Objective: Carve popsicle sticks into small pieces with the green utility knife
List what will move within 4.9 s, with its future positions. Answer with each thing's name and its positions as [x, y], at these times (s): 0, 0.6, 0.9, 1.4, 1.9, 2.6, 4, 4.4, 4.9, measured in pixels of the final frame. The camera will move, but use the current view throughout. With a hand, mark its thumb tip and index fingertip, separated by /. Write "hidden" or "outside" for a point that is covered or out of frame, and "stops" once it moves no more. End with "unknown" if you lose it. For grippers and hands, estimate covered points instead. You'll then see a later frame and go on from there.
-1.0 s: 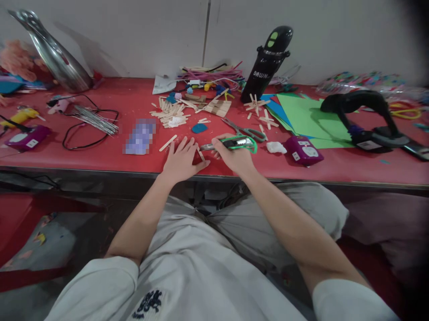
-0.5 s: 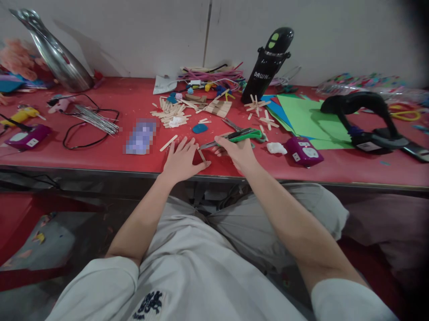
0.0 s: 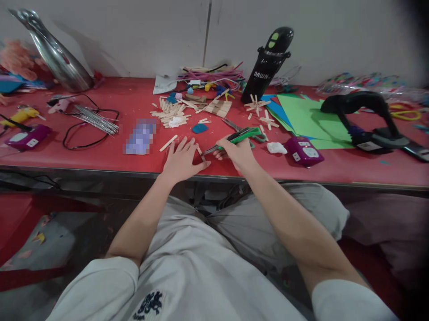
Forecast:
green utility knife: [235, 139] [233, 141] [234, 140] [233, 141] [234, 139] [238, 137] [237, 143] [237, 148] [237, 147]
right hand: [218, 142]/[219, 145] [215, 144]/[218, 146] [218, 140]/[220, 142] [216, 143]/[220, 145] [217, 139]/[221, 142] [221, 139]/[225, 140] [226, 145]/[224, 144] [227, 148]/[226, 148] [233, 141]/[233, 144]

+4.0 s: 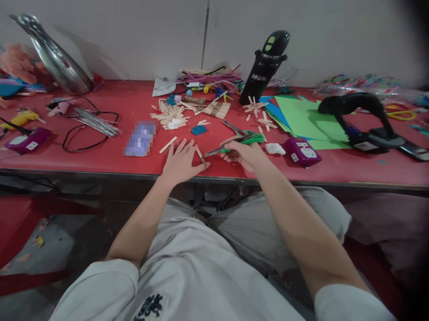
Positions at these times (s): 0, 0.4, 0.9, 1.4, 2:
green utility knife: [236, 144] [236, 149] [235, 148] [235, 155] [236, 157]
right hand: [225, 146]/[223, 145] [226, 149]/[225, 150] [232, 142]/[232, 146] [236, 154]/[239, 152] [240, 157]/[234, 152]

